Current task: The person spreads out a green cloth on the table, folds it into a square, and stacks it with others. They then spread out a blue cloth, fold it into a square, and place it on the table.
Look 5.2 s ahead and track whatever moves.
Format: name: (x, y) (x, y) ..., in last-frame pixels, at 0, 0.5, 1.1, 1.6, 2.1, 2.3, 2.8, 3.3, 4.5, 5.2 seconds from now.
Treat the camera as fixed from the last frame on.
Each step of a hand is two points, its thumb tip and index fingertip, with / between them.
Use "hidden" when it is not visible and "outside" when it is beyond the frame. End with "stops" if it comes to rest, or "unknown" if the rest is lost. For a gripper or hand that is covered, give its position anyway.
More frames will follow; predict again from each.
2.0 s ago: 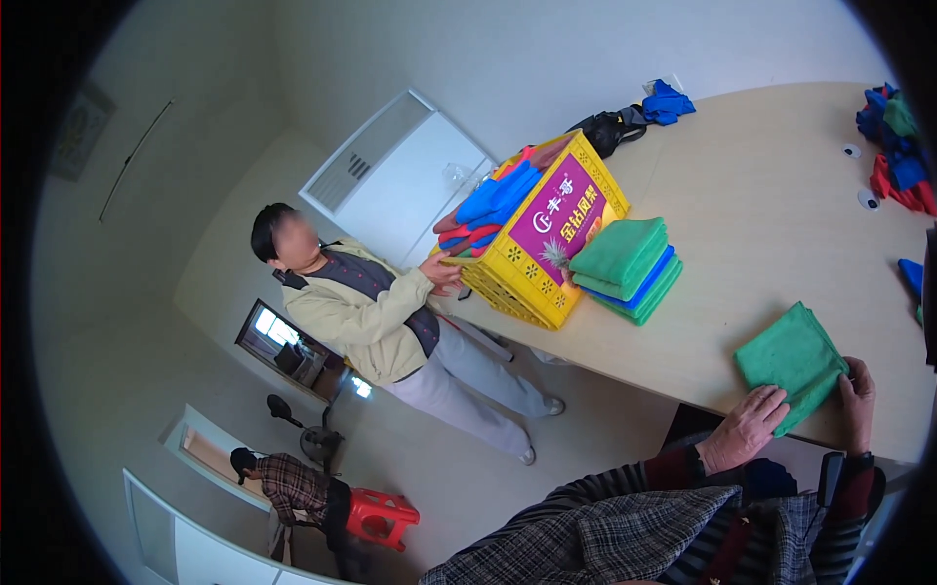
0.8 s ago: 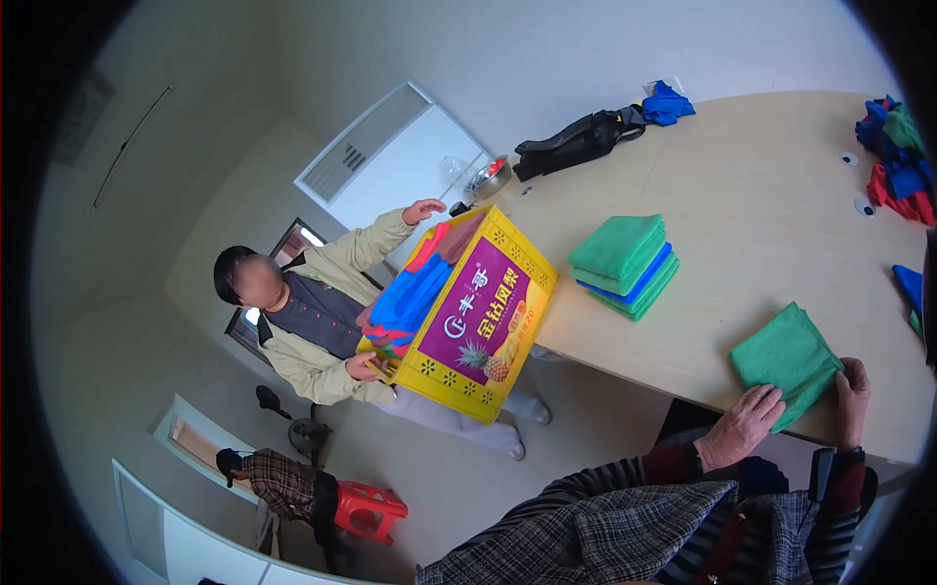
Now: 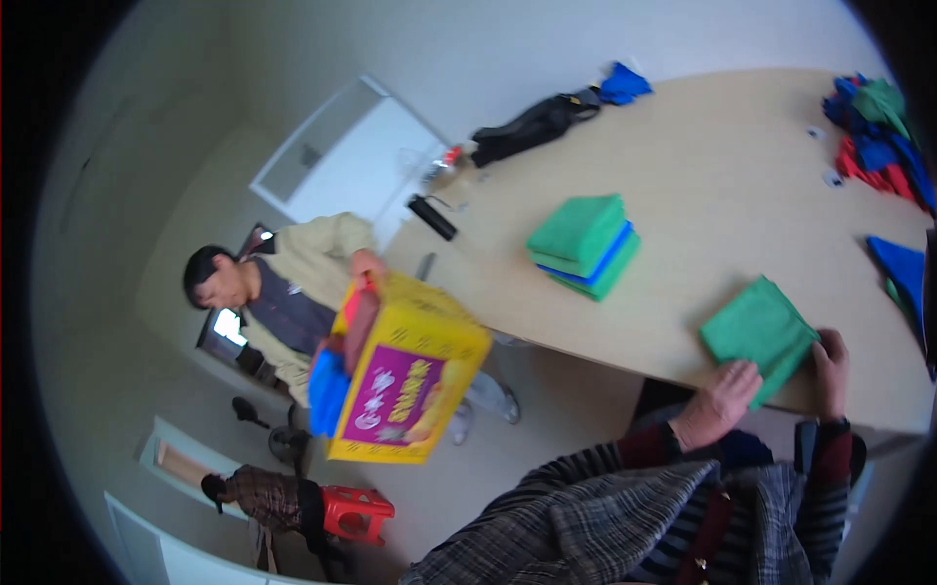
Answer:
green cloth: (758, 335) (746, 221) (761, 211) (752, 229) (747, 237) (744, 234) (737, 240) (750, 256) (721, 169) (733, 241)
left hand: (739, 402)/(754, 374) (748, 257)/(758, 230) (754, 283)/(757, 257) (730, 261)/(730, 245) (715, 265)/(711, 249) (712, 262)/(707, 248) (727, 243)/(731, 220) (753, 235)/(767, 209) (635, 172)/(633, 167) (676, 214)/(679, 202)
right hand: (815, 342)/(813, 336) (796, 206)/(796, 203) (747, 225)/(753, 208) (762, 247)/(767, 220) (747, 276)/(749, 246) (746, 271)/(749, 243) (733, 250)/(746, 225) (781, 262)/(786, 248) (804, 188)/(806, 181) (782, 226)/(781, 205)

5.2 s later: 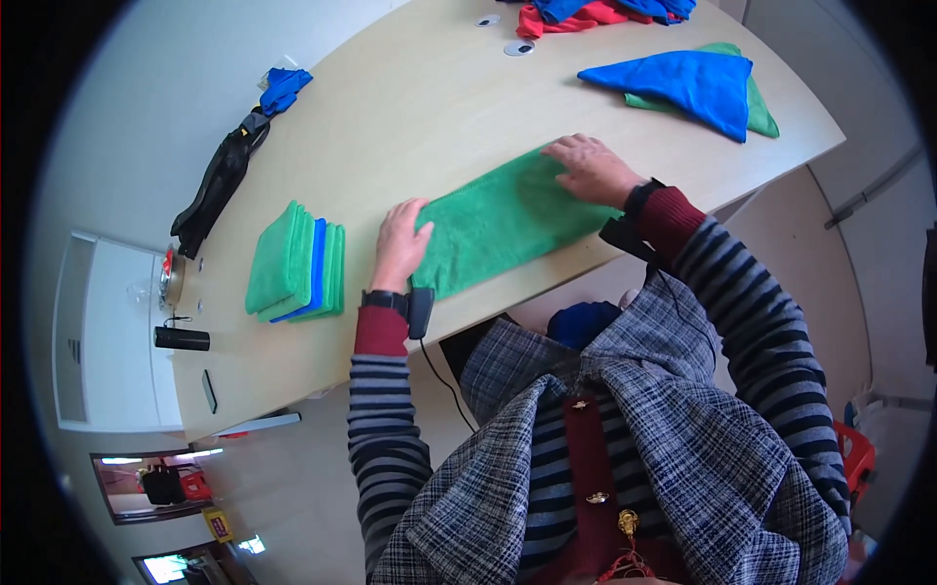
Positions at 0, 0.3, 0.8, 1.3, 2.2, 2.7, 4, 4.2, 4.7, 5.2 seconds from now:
green cloth: (508, 219) (508, 224) (514, 224) (505, 229) (508, 225) (507, 223) (518, 242) (504, 246) (500, 243) (477, 211)
left hand: (421, 224)/(418, 207) (431, 226)/(427, 210) (433, 231)/(431, 213) (421, 242)/(425, 227) (421, 240)/(414, 233) (400, 249)/(381, 250) (425, 293)/(413, 296) (421, 294)/(410, 295) (409, 292)/(392, 296) (336, 277)/(321, 279)
right hand: (565, 172)/(554, 148) (563, 176)/(553, 161) (575, 195)/(560, 179) (602, 232)/(584, 222) (608, 222)/(594, 201) (615, 199)/(601, 175) (629, 254)/(625, 246) (625, 260)/(621, 253) (642, 222)/(639, 211) (657, 142)/(658, 125)

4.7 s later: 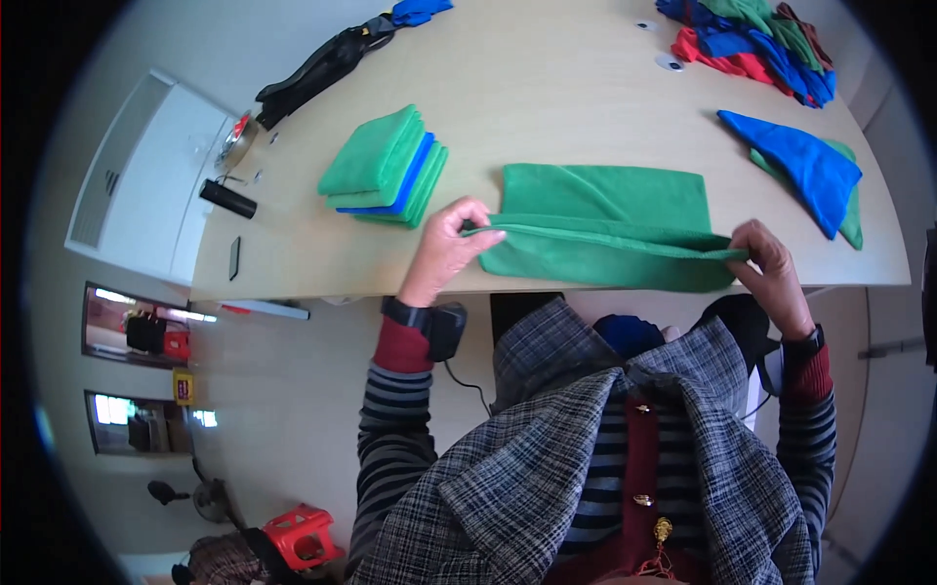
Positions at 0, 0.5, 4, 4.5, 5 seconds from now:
green cloth: (605, 227) (612, 185) (606, 198) (596, 190) (604, 195)
left hand: (500, 236)/(480, 232) (446, 187)/(430, 183) (374, 73)/(372, 76) (577, 193)/(573, 158) (556, 154)/(547, 124)
right hand: (735, 266)/(737, 254) (784, 201)/(793, 187) unknown

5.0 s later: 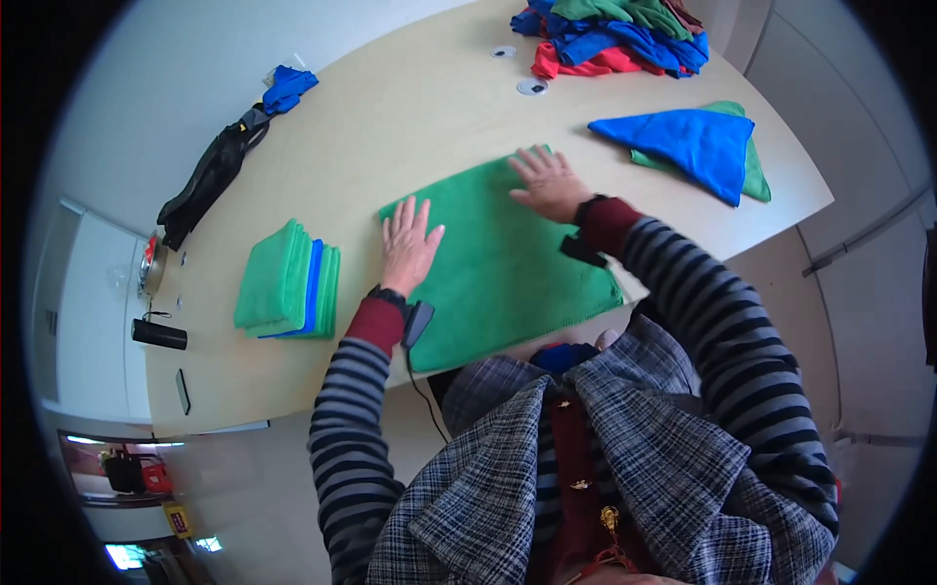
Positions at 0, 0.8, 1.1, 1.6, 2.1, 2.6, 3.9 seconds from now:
left hand: (441, 229)/(425, 201) (438, 246)/(418, 218) (464, 320)/(444, 284) (444, 370)/(437, 337) (412, 368)/(407, 359) (401, 259)/(392, 267) (444, 277)/(422, 247)
right hand: (514, 196)/(514, 161) (527, 212)/(535, 175) (538, 288)/(538, 245) (597, 315)/(582, 271) (622, 290)/(607, 278) (555, 185)/(558, 182) (502, 258)/(505, 218)

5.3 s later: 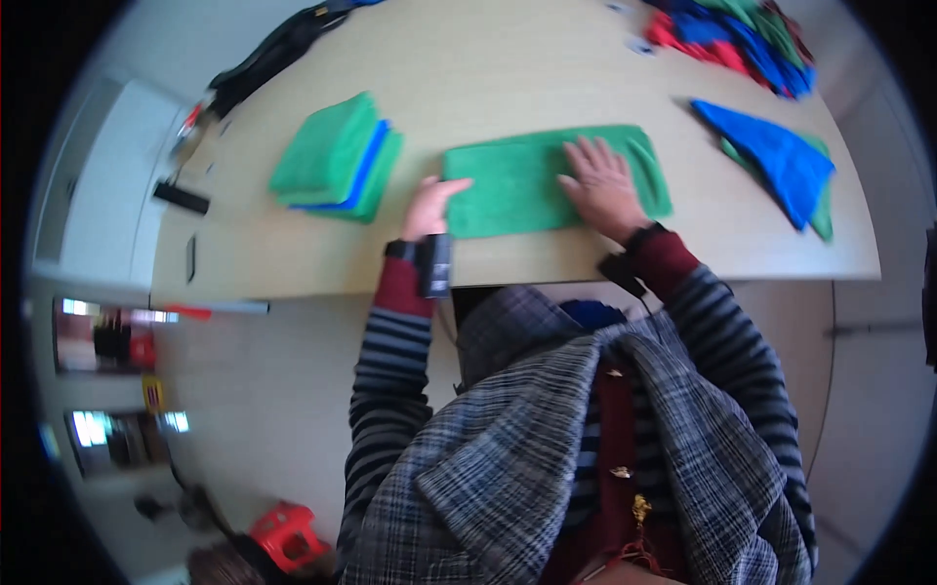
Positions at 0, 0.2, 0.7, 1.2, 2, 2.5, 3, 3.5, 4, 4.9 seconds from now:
green cloth: (545, 181) (564, 181) (563, 175) (614, 177) (614, 180) (617, 181) (617, 177) (608, 179) stops
left hand: (467, 202)/(471, 184) (480, 177)/(488, 170) (507, 136)/(511, 131) (623, 139)/(611, 144) (641, 159)/(625, 165) (590, 182)/(587, 153) (600, 203)/(590, 152) (595, 211)/(581, 160) (593, 235)/(574, 173) (585, 197)/(578, 159)
right hand: (565, 180)/(571, 144) (563, 186)/(572, 151) (547, 199)/(552, 165) (571, 264)/(566, 222) (554, 269)/(559, 226) (565, 279)/(574, 236) (582, 171)/(590, 148) (589, 170)/(597, 143) (631, 172)/(642, 144) (579, 168)/(589, 143)

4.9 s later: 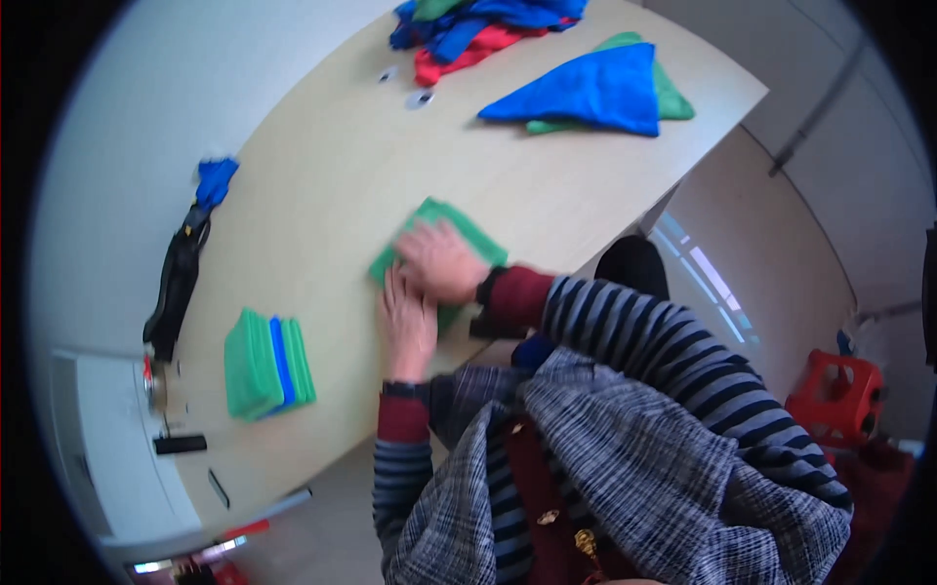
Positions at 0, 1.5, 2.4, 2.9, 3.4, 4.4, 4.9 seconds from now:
green cloth: (438, 260) (432, 263) (431, 262) (431, 260) (439, 267) (435, 321) (433, 351)
right hand: (405, 276)/(402, 246) (428, 260)/(420, 227) (441, 252)/(432, 218) (442, 268)/(431, 236) (423, 264)/(414, 231) unknown

